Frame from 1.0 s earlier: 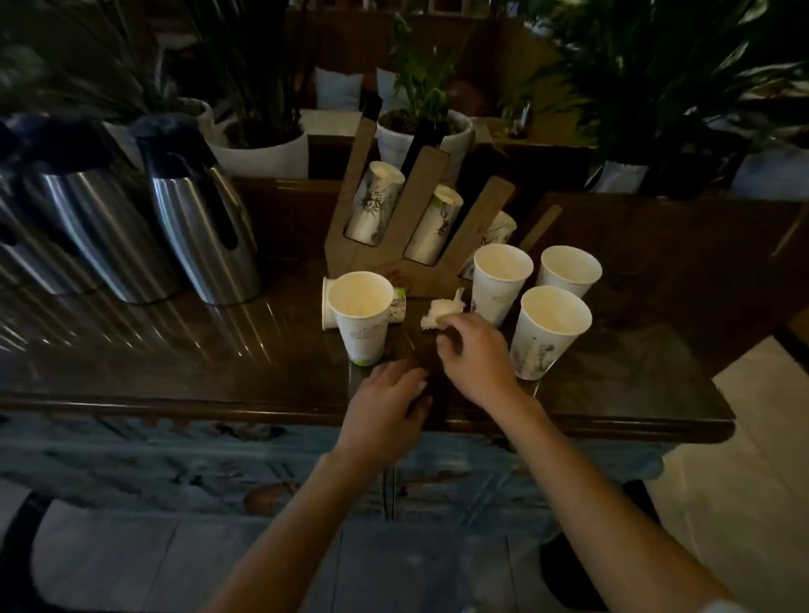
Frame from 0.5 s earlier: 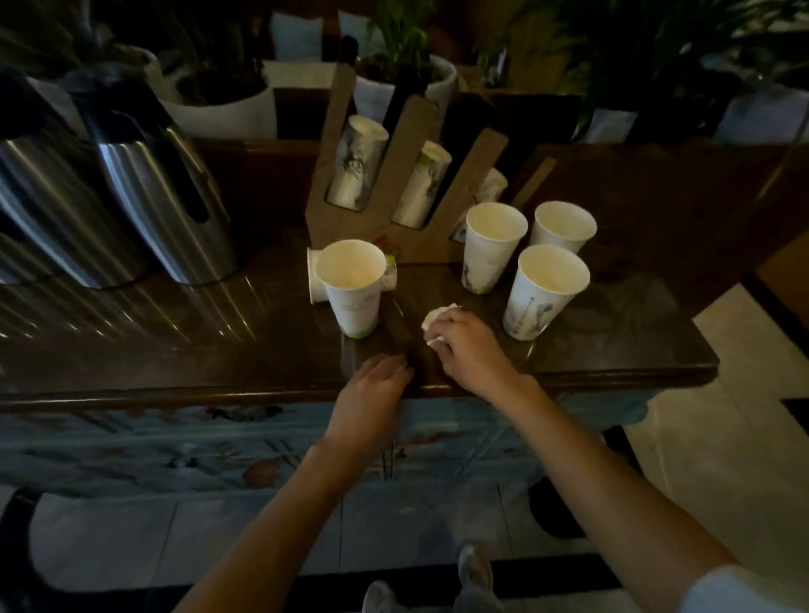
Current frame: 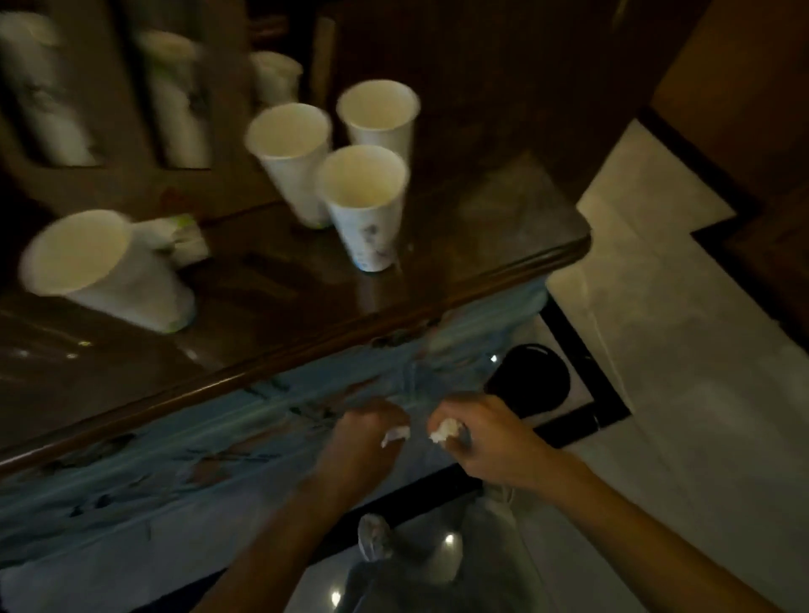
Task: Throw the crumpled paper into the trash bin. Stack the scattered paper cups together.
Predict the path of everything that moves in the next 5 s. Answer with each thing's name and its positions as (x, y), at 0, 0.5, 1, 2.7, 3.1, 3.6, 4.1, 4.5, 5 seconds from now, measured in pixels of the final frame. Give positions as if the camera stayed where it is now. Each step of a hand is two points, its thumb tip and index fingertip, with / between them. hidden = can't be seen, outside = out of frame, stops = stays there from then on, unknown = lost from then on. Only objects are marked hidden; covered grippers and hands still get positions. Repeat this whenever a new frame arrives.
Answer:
crumpled white paper: (445, 431) (573, 388) (537, 392) hidden hidden hidden hidden hidden hidden
small white paper scrap: (396, 436) (534, 393) hidden hidden hidden hidden hidden hidden hidden
white paper cup with green base: (111, 272) (111, 272) (111, 272) (111, 272) (113, 274) (24, 348) (132, 269) (187, 256) (193, 256)
white paper cup with blue and green base: (167, 241) (167, 241) (167, 241) (167, 241) (167, 241) (139, 250) (42, 87) (157, 218) (185, 230)
left hand: (386, 436)/(389, 452) (533, 386)/(530, 388) (523, 393)/(521, 392) (280, 431)/(279, 418) (141, 295)/outside (58, 353)/outside (162, 273)/(29, 239) (232, 262)/(117, 217) (224, 258)/(102, 221)
right hand: (446, 439)/(434, 434) (567, 386)/(564, 396) (536, 396)/(534, 395) (384, 457)/(370, 446) (188, 296)/(178, 273) (91, 323)/(0, 239) outside (87, 266)/(123, 155) (233, 158)/(231, 73)

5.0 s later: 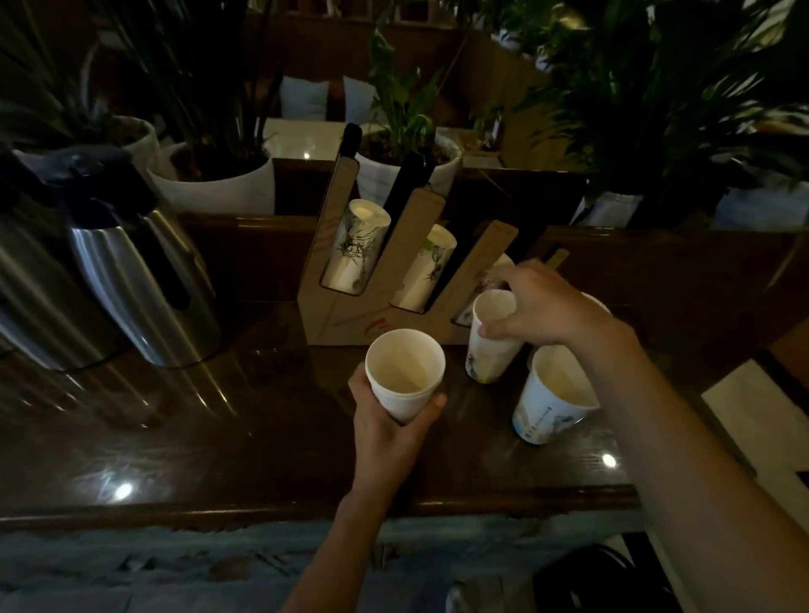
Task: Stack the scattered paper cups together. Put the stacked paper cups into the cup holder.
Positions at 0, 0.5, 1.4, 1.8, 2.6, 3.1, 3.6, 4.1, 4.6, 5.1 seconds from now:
white paper cup with green base: (404, 386) (420, 378) (418, 395) (413, 396) (405, 399) (413, 399) (401, 394) (406, 404) (385, 355) (429, 271)
white paper cup with blue and green base: (404, 361) (419, 353) hidden hidden hidden hidden hidden hidden hidden hidden
white paper cup with green print: (493, 335) (478, 270) (420, 361) (419, 361) hidden hidden hidden hidden hidden hidden
white paper cup with blue base: (556, 393) (556, 393) (556, 393) (557, 386) (418, 365) (421, 358) (404, 363) hidden hidden hidden
white paper cup with gray drawing: (594, 307) (594, 307) (594, 307) (594, 307) (594, 307) (560, 337) (460, 285) (414, 373) hidden hidden
left hand: (442, 402)/(381, 351) (442, 402)/(398, 347) (455, 418)/(404, 356) (455, 421)/(408, 359) (458, 414)/(406, 359) (456, 421)/(408, 362) (442, 416)/(391, 360) (453, 416)/(406, 357) (407, 413)/(380, 363) (386, 321)/(331, 238)
right hand: (476, 329)/(488, 268) (476, 224)/(483, 205) (491, 348)/(496, 303) (537, 390)/(549, 318) (403, 387)/(407, 320) (548, 341)/(555, 277) (478, 292)/(431, 199) (400, 407)/(371, 357) (401, 413)/(410, 360) (447, 241)/(483, 206)

